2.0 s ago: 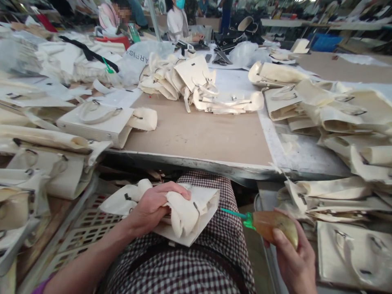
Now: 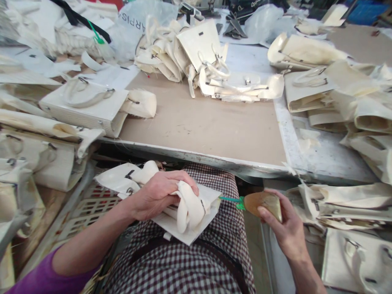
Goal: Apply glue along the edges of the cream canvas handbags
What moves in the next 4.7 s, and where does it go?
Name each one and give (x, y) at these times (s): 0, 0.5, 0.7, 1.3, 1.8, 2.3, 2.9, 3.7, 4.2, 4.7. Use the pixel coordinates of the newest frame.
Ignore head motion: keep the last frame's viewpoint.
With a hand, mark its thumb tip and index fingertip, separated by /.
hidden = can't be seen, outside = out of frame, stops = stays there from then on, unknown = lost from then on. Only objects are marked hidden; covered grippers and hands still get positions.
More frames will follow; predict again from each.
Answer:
amber glue bottle with green nozzle: (262, 205) (264, 211) (266, 213) (268, 215) (263, 218) (262, 232) (261, 232) (262, 240) (263, 230) (265, 233)
left hand: (193, 197)/(194, 202) (193, 196)/(197, 201) (196, 199)/(198, 202) (194, 200)/(198, 205) (191, 199)/(198, 207) (193, 204)/(201, 212) (194, 203)/(202, 212) (198, 200)/(204, 207) stops
right hand: (259, 207)/(265, 193) (263, 212)/(265, 198) (264, 211)/(267, 199) (266, 213)/(269, 202) (262, 217)/(267, 205) (262, 231)/(261, 214) (261, 229)/(262, 217) (264, 237)/(261, 221) (262, 227)/(267, 217) (266, 227)/(267, 218)

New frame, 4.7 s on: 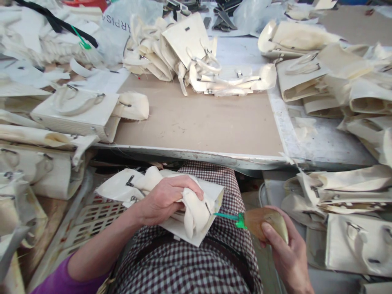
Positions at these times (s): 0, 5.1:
amber glue bottle with green nozzle: (265, 224) (342, 230)
right hand: (264, 218)/(266, 209) (377, 237)/(323, 204)

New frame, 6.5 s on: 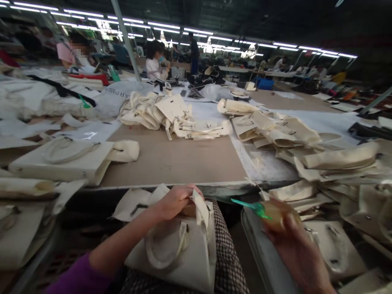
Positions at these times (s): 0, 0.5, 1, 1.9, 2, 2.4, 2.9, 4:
amber glue bottle with green nozzle: (279, 217) (268, 231) (258, 232) (257, 253) (259, 251) (257, 268) (265, 256) (269, 247)
cream canvas handbag: (178, 241) (179, 242) (182, 245) (183, 244) (184, 245) (185, 242) stops
left hand: (196, 198)/(201, 204) (199, 193)/(198, 199) (201, 200)/(201, 203) (203, 200)/(205, 201) (203, 200)/(205, 202) (204, 198)/(206, 200) (204, 197)/(208, 197) (196, 193)/(199, 197)
right hand: (286, 212)/(274, 200) (267, 230)/(265, 217) (255, 231)/(258, 217) (254, 254)/(256, 235) (255, 254)/(258, 233) (253, 268)/(256, 249) (261, 255)/(264, 239) (272, 240)/(261, 231)

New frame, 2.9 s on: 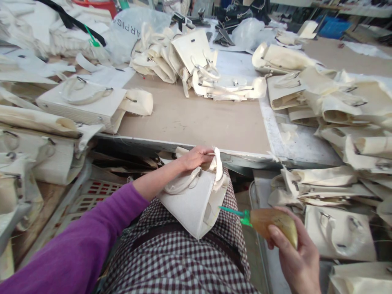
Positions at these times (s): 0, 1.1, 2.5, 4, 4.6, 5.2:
amber glue bottle with green nozzle: (273, 225) (279, 219) (237, 201) (239, 202) (239, 199) (238, 197)
cream canvas handbag: (193, 196) (191, 195) (153, 218) (152, 221) (153, 218) (154, 216)
left hand: (216, 160)/(220, 161) (210, 154)/(212, 159) (162, 225)/(166, 229) (162, 228)/(167, 231) (154, 256)/(162, 249) (155, 247)/(162, 244)
right hand: (270, 224)/(275, 211) (287, 215)/(273, 203) (235, 206)/(239, 189) (237, 209)/(240, 192) (236, 201)/(240, 188) (235, 200)/(242, 187)

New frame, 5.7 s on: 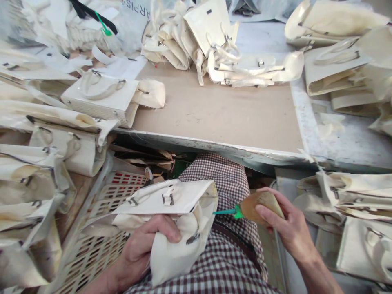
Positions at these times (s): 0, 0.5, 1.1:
amber glue bottle with green nozzle: (260, 207) (260, 225) (268, 220)
left hand: (170, 247)/(179, 245) (174, 241)/(178, 240) (175, 240)/(178, 239)
right hand: (257, 204)/(258, 194) (258, 221)/(254, 207) (264, 215)/(263, 203)

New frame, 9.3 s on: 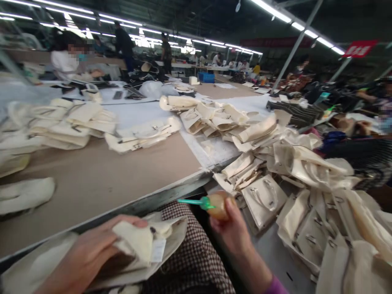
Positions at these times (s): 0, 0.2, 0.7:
amber glue bottle with green nozzle: (220, 205) (243, 217) (245, 224)
cream canvas handbag: (126, 253) (120, 263) (133, 259)
left hand: (128, 229)/(144, 227) (141, 223)/(151, 228) (161, 221)/(162, 221)
right hand: (227, 199)/(216, 199) (244, 214)/(238, 199) (249, 214)/(237, 207)

